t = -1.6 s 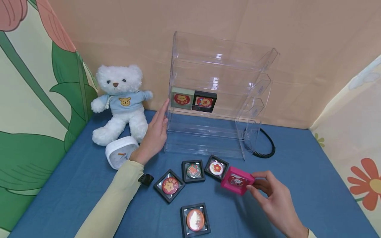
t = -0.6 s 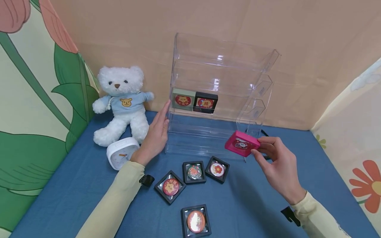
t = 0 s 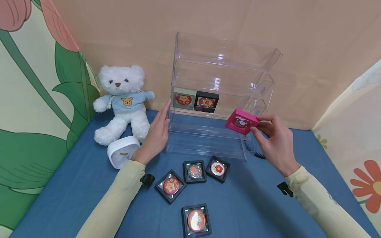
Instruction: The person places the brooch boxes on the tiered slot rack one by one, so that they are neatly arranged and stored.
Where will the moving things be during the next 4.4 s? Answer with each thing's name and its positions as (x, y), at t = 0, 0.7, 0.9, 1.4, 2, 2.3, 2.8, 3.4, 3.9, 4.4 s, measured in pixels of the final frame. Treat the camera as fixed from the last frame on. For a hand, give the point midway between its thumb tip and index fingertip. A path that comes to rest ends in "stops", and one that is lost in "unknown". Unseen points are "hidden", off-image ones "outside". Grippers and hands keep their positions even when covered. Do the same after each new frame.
pink brooch box: (242, 122) (238, 108) (236, 105) (233, 101) (229, 102) (228, 103) stops
right hand: (252, 123) (248, 108) (246, 105) (241, 101) (237, 101) (236, 103) (235, 103) (239, 104) (246, 115) (244, 141)

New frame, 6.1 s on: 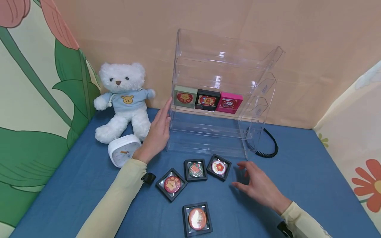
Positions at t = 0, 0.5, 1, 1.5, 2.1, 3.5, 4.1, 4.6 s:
black box with red-flower white brooch: (218, 167) (218, 167) (218, 167) (218, 167) (220, 167) (221, 168) (223, 166) (232, 160)
right hand: (232, 174) (228, 174) (224, 173) (223, 172) (224, 171) (225, 167) (230, 165) (239, 160)

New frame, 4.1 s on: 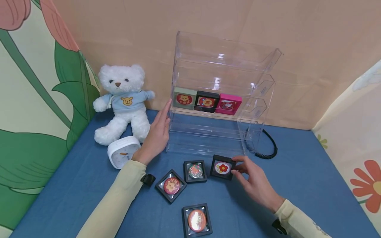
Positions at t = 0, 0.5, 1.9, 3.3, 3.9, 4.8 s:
black box with red-flower white brooch: (223, 167) (231, 161) (256, 130) (261, 97) (258, 96) (253, 99)
right hand: (229, 166) (238, 161) (266, 130) (270, 96) (268, 94) (263, 98)

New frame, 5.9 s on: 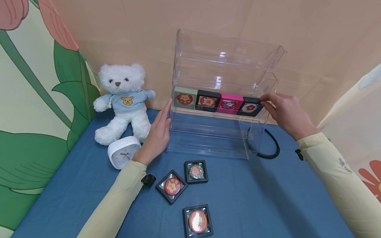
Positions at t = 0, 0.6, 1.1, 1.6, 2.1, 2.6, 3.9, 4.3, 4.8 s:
right hand: (259, 104) (264, 103) (260, 123) (249, 147) (233, 163) (221, 171) (202, 170) stops

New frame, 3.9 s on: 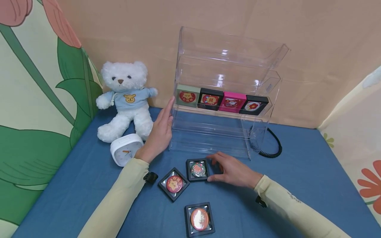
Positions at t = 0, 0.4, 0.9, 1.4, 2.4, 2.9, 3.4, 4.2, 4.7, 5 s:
black box with green and orange brooch: (198, 170) (198, 170) (198, 170) (199, 171) (202, 171) (204, 162) (205, 153) (202, 131) (200, 121) (199, 117)
right hand: (204, 168) (203, 168) (204, 170) (205, 171) (208, 167) (214, 160) (215, 153) (212, 131) (209, 121) (207, 118)

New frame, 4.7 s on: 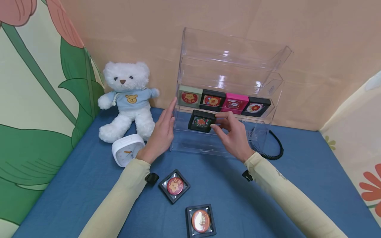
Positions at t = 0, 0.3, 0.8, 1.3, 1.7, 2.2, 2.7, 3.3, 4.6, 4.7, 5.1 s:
black box with green and orange brooch: (202, 122) (201, 118) (193, 117) (188, 119) stops
right hand: (211, 122) (209, 119) (200, 118) (195, 120) (194, 120) (198, 120) (202, 135) (197, 158) (189, 181) (189, 181) (184, 180)

